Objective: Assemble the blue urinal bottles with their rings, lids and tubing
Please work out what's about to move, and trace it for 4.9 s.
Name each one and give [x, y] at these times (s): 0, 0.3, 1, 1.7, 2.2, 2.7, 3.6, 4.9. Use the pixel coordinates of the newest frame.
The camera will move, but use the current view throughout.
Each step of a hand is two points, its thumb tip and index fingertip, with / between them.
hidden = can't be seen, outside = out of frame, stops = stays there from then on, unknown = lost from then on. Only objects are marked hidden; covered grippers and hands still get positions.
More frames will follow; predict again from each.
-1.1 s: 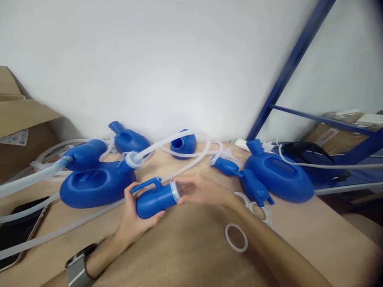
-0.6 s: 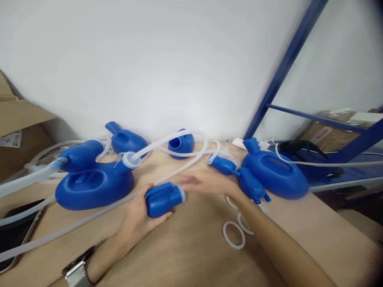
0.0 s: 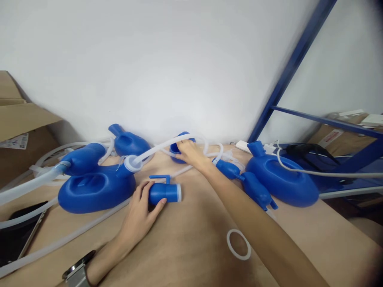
small blue handled cup with white lid: [164, 193] [164, 193] [154, 188] [161, 184] [169, 188] stops
large blue urinal bottle: [181, 147] [173, 136] [181, 174] [209, 186] [210, 188] [218, 194] [216, 196] [216, 197]
white plastic ring: [239, 245] [239, 245] [239, 245] [239, 245] [241, 246] [219, 223] [180, 182] [181, 184]
left hand: [162, 197]/[155, 182] [163, 197]/[157, 183] [161, 191]/[153, 176] [158, 194]/[156, 185] [251, 263]/[245, 247] unknown
right hand: [178, 153]/[174, 143] [180, 150]/[179, 135] [201, 159]/[205, 133] [183, 199]/[181, 176] [200, 194]/[194, 167] [209, 193]/[206, 173] [207, 195]/[207, 179] [207, 198]/[205, 178]

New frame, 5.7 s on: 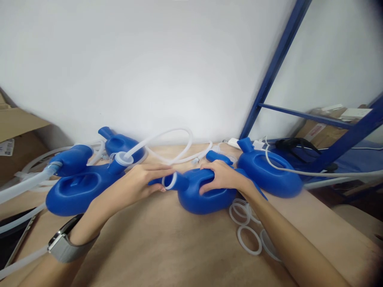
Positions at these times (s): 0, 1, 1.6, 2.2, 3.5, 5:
left hand: [165, 186]/[177, 172] [170, 186]/[179, 174] [168, 157]/[177, 155] [195, 188]/[202, 161] [172, 152]/[178, 159] [161, 173]/[163, 166]
right hand: [197, 193]/[197, 175] [196, 193]/[199, 178] [198, 196]/[199, 178] [198, 198]/[200, 182] [197, 198]/[203, 182] [207, 160]/[203, 168]

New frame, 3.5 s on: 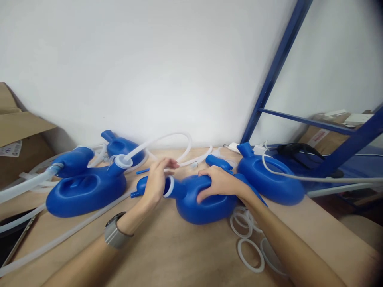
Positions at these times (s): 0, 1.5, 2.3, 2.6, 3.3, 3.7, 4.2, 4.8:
translucent tubing with lid: [210, 151] [210, 151] [209, 151] [207, 150] [203, 142] [174, 160] [142, 147] [153, 177]
left hand: [170, 156]/[176, 163] [159, 177]/[161, 169] [147, 185]/[155, 181] [139, 182]/[153, 175] [156, 166]/[161, 162] [176, 171]/[175, 142] [145, 150]/[146, 132] [160, 187]/[172, 164]
right hand: [195, 203]/[201, 186] [205, 164]/[201, 172] [209, 154]/[210, 150] [208, 151]/[212, 150] [209, 132]/[207, 128] [169, 154]/[164, 151] [193, 177]/[189, 162] [202, 181]/[196, 171]

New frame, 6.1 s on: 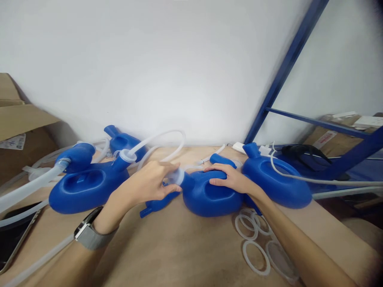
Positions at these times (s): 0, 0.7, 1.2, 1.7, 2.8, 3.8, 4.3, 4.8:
translucent tubing with lid: [174, 176] [157, 167] [144, 178] [146, 179] [167, 173] [166, 172] [167, 170] [147, 176]
left hand: [181, 187]/[177, 177] [178, 174]/[180, 170] [174, 171]/[175, 175] [185, 170]/[184, 163] [179, 192]/[171, 177] [187, 185]/[177, 162] [183, 184]/[178, 162] [194, 166]/[188, 175]

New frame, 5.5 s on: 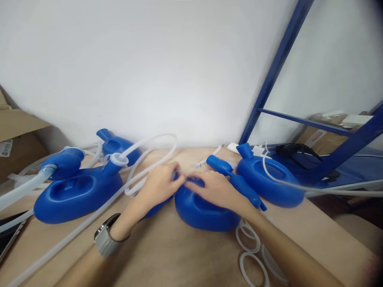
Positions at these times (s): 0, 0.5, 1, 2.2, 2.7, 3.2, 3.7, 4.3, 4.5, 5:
small blue handled cup with white lid: [156, 208] [156, 208] [156, 208] [156, 208] [153, 200] [143, 209] [84, 136] [106, 135] [119, 139] [136, 141]
large blue urinal bottle: [206, 206] [206, 207] [205, 207] [204, 208] [201, 190] stops
translucent tubing with lid: [139, 184] [139, 184] [138, 184] [142, 182] [158, 167] [158, 167] [155, 168] [141, 173] [149, 174] [154, 173]
left hand: [180, 175]/[180, 177] [182, 174]/[180, 177] [180, 177]/[181, 178] [183, 174]/[186, 166] [154, 215]/[158, 188] [148, 217]/[159, 195] [103, 147]/[92, 129] [115, 134]/[85, 110] [121, 139]/[107, 116] [136, 151]/[118, 120]
right hand: [186, 183]/[185, 180] [185, 184]/[183, 179] [186, 182]/[183, 180] [187, 183]/[180, 179] [195, 161]/[189, 156] [196, 162]/[195, 159] unknown

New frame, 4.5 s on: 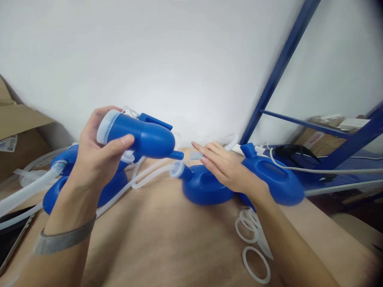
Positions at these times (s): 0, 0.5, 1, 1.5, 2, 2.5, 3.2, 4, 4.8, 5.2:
small blue handled cup with white lid: [139, 136] [155, 138] [173, 147] [175, 146] [182, 150] [179, 156] [185, 163] [183, 155] [183, 162] [171, 162]
translucent tubing with lid: [165, 169] [170, 168] [177, 168] [181, 170] [182, 170] [247, 145] [249, 141] [241, 141] [234, 138] [222, 140]
left hand: [137, 137]/[121, 113] [150, 148]/[132, 118] [166, 165]/[148, 138] [172, 166]/[155, 128] [171, 157]/[163, 132] [160, 156]/[166, 157] [185, 180]/[164, 150] [188, 156]/[170, 154] [182, 152]/[176, 170] [183, 157]/[166, 153]
right hand: [201, 159]/[187, 144] [204, 155]/[194, 150] [211, 149]/[205, 146] [224, 146]/[216, 151] [222, 143]/[218, 154] [217, 143]/[220, 161] [221, 143]/[233, 164] [225, 142]/[227, 167] [233, 151]/[217, 166] [230, 156]/[213, 169]

